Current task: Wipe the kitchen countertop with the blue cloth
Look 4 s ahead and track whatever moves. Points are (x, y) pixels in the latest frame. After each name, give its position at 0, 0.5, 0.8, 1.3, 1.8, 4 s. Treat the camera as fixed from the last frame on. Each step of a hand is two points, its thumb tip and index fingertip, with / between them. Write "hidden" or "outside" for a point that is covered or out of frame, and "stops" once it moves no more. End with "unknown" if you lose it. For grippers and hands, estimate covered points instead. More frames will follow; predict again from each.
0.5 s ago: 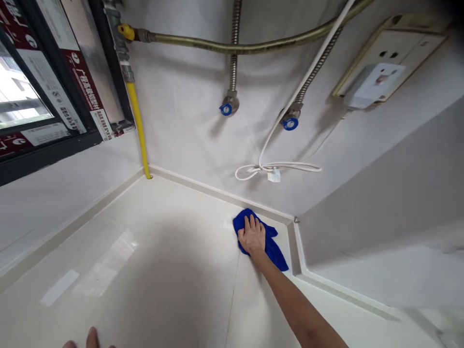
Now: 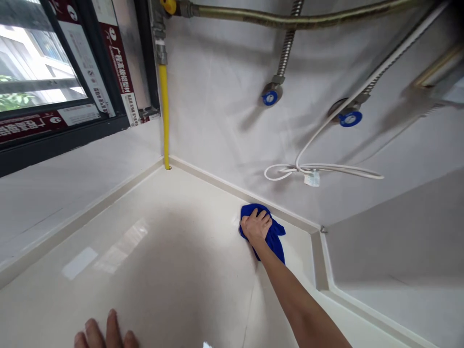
blue cloth: (263, 230) (237, 218) (220, 207) (179, 200) (129, 233) outside
right hand: (248, 217)/(257, 210) (221, 207)/(231, 199) (204, 201)/(210, 190) (160, 199)/(165, 187) (102, 247)/(94, 233) outside

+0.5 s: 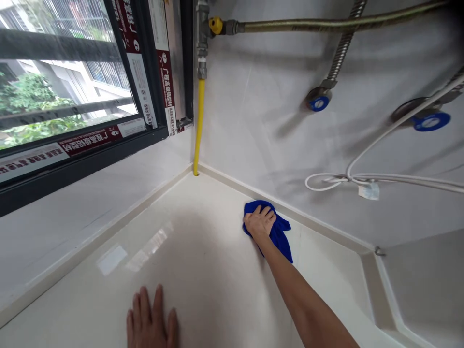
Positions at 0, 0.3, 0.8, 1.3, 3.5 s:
blue cloth: (268, 228) (249, 215) (208, 205) (164, 234) outside
left hand: (169, 314)/(156, 291) (177, 275)/(166, 254) (175, 278)/(166, 256) (173, 279)/(165, 259) outside
right hand: (251, 215)/(261, 207) (233, 207)/(239, 197) (190, 203)/(194, 192) (142, 245)/(134, 231) outside

